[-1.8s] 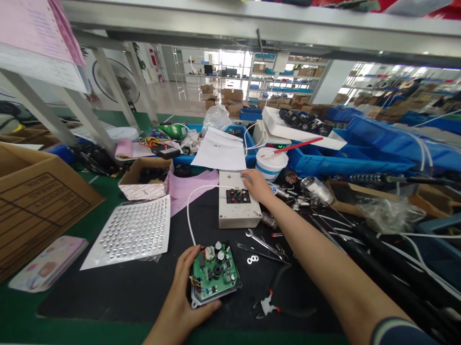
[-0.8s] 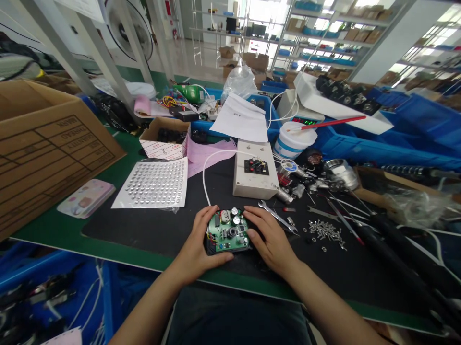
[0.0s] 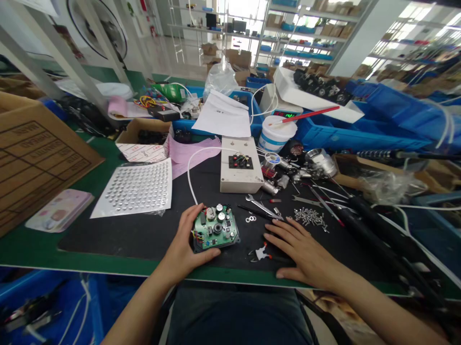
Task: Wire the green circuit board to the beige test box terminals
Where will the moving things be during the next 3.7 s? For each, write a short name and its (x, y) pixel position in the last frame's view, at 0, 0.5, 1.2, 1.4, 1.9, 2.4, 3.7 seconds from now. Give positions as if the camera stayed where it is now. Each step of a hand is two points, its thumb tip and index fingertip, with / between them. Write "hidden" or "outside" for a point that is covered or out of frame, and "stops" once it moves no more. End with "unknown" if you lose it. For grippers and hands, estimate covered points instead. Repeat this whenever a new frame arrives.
black and orange cutting pliers: (268, 253) (280, 211) (261, 194) (250, 217) (243, 220) (246, 206) (242, 219)
right hand: (276, 273)/(263, 238) (279, 222)/(270, 201) (259, 205)/(246, 187) (250, 225)/(238, 207) (243, 229)/(233, 211) (249, 214)/(239, 192) (243, 226)/(235, 211)

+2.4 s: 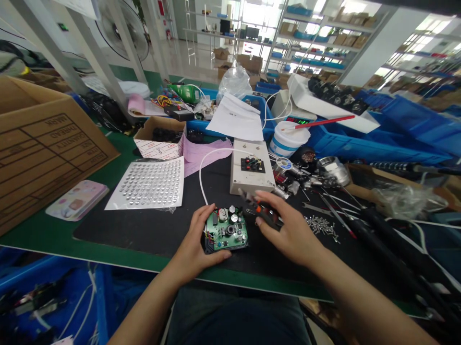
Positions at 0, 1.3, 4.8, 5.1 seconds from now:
green circuit board in housing: (225, 230) (226, 231) (217, 206) (217, 206)
black and orange cutting pliers: (260, 209) (254, 222) (286, 240) (286, 240)
silver metal cylinder with square flange: (333, 172) (333, 172) (366, 181) (383, 204)
right hand: (263, 217)/(254, 195) (255, 229)/(247, 213) (360, 172)/(356, 175) (363, 189)/(345, 190)

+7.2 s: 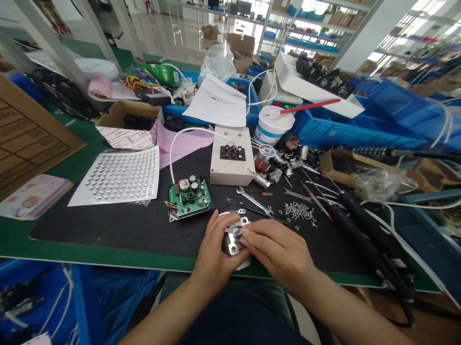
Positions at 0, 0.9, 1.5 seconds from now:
left hand: (246, 242)/(240, 221) (239, 228)/(236, 219) (241, 243)/(233, 220)
right hand: (249, 242)/(239, 239) (240, 265)/(246, 215) (268, 243)/(265, 222)

